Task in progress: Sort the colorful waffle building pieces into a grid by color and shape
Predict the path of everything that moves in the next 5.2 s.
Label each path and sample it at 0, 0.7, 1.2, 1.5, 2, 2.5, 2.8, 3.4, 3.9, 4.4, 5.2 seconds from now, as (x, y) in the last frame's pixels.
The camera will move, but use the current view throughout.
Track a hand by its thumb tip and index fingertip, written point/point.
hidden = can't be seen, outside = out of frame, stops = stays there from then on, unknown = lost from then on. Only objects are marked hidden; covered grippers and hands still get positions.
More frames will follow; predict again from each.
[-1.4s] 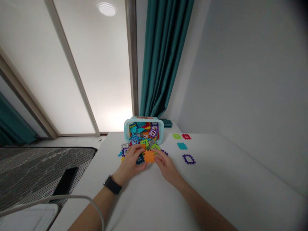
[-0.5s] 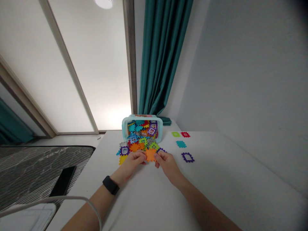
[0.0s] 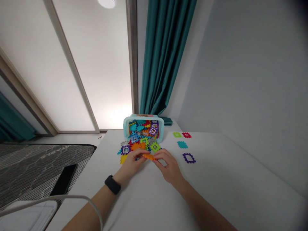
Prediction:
solid orange waffle piece: (149, 157) (151, 154) (149, 154) (150, 155) (152, 156) (167, 154) (190, 149) (194, 146) stops
left hand: (148, 157)/(150, 154) (148, 161)/(146, 151) (145, 160)/(145, 150) (147, 162)/(147, 151) (148, 163)/(147, 150) (160, 161)/(162, 150) (174, 161)/(175, 154) (183, 158)/(178, 155) stops
right hand: (155, 160)/(154, 161) (156, 161)/(152, 163) (155, 162)/(152, 158) (155, 162)/(152, 157) (154, 162)/(153, 154) (170, 160)/(167, 153) (192, 154)/(190, 148) (198, 150)/(194, 148) (197, 148)/(193, 146) (197, 147)/(192, 146) (197, 151)/(191, 144)

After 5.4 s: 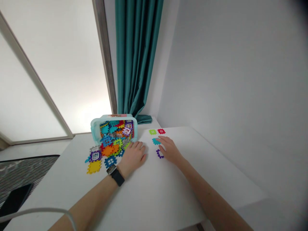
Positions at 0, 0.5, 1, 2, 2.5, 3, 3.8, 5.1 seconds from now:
lime green window waffle piece: (128, 145) (128, 145) (128, 145) (122, 158) (121, 159) (123, 163) (123, 161) (118, 157)
left hand: (146, 155)/(145, 151) (105, 157)/(109, 151) (107, 157)/(108, 154) (107, 160)/(109, 155) (112, 164)/(116, 156) (116, 171)/(119, 161) (117, 161)/(117, 163) (113, 165)/(112, 154)
right hand: (160, 146)/(155, 140) (130, 155)/(123, 150) (122, 164)/(115, 159) (125, 162)/(121, 163) (122, 162)/(121, 165) (126, 168)/(124, 163) (126, 157)/(122, 154) (123, 163)/(119, 158)

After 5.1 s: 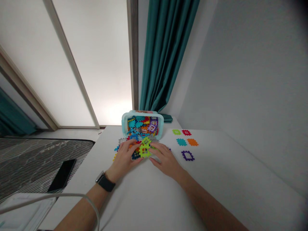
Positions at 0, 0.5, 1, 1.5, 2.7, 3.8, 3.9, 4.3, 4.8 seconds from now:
lime green window waffle piece: (145, 151) (145, 150) (145, 150) (147, 152) (148, 155) (146, 154) (147, 155) (150, 153) (169, 145)
left hand: (142, 157)/(141, 147) (142, 156)/(141, 146) (142, 156)/(142, 146) (144, 159)/(143, 149) (143, 154)/(144, 156) (145, 161)/(143, 150) (146, 161)/(144, 151) (146, 160)/(146, 149) (168, 151)/(166, 142)
right hand: (151, 157)/(148, 152) (153, 156)/(149, 153) (152, 156)/(149, 150) (154, 156)/(148, 154) (153, 151)/(151, 153) (150, 161)/(148, 156) (150, 161)/(148, 155) (153, 160)/(151, 153) (172, 151)/(170, 145)

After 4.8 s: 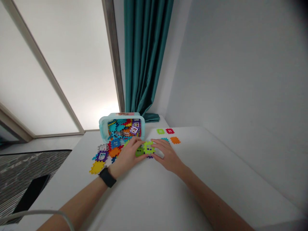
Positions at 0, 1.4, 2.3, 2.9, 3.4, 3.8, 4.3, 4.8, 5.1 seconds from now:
lime green window waffle piece: (149, 148) (161, 131) stops
left hand: (147, 154)/(146, 145) (160, 134)/(157, 129) (160, 134)/(156, 130) (160, 134)/(156, 129) (162, 141)/(162, 135) (141, 150)/(144, 147) (113, 155)/(117, 147) (105, 151)/(106, 141) (106, 150)/(105, 141)
right hand: (152, 153)/(149, 147) (182, 142)/(179, 136) (181, 142)/(178, 136) (181, 142)/(178, 136) (179, 143)/(175, 137) (162, 147)/(157, 143) (144, 146)/(141, 135) (143, 144)/(141, 133) (142, 150)/(138, 141)

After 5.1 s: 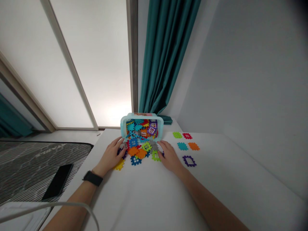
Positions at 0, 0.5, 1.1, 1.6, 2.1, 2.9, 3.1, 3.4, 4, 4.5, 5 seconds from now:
solid orange waffle piece: (133, 151) (133, 151) (133, 151) (136, 151) (135, 153) (144, 158) (145, 159) (146, 158) (144, 160) stops
left hand: (126, 149)/(125, 139) (124, 152)/(126, 146) (130, 158)/(133, 152) (132, 156)/(132, 157) (133, 155)/(133, 158) (144, 164)/(144, 153) (144, 167)/(144, 152) (142, 165)/(142, 154) (140, 166)/(141, 154) stops
right hand: (160, 152)/(157, 143) (157, 158)/(152, 149) (153, 163)/(145, 155) (153, 163)/(146, 156) (152, 162)/(145, 155) (149, 160)/(147, 159) (150, 159)/(147, 159) (149, 159)/(147, 152) (150, 166)/(146, 155) stops

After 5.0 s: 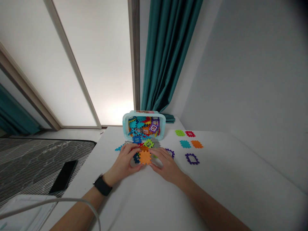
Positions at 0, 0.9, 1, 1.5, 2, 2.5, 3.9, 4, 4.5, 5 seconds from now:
solid orange waffle piece: (145, 157) (146, 156) (147, 156) (145, 160) (144, 158) (145, 158) (156, 153) (160, 152) (185, 148) (198, 142)
left hand: (141, 164)/(142, 152) (145, 164)/(142, 154) (144, 164)/(142, 153) (142, 166)/(146, 153) (143, 165)/(141, 153) (144, 165)/(141, 153) (154, 161)/(152, 150) (158, 159)/(156, 148) (183, 155)/(182, 146) (198, 147)/(194, 140)
right hand: (151, 163)/(148, 152) (151, 162)/(149, 156) (152, 162)/(149, 156) (152, 163)/(148, 163) (151, 165)/(147, 158) (151, 164)/(148, 160) (161, 160)/(157, 152) (165, 158)/(162, 151) (191, 154)/(188, 147) (204, 146)/(201, 140)

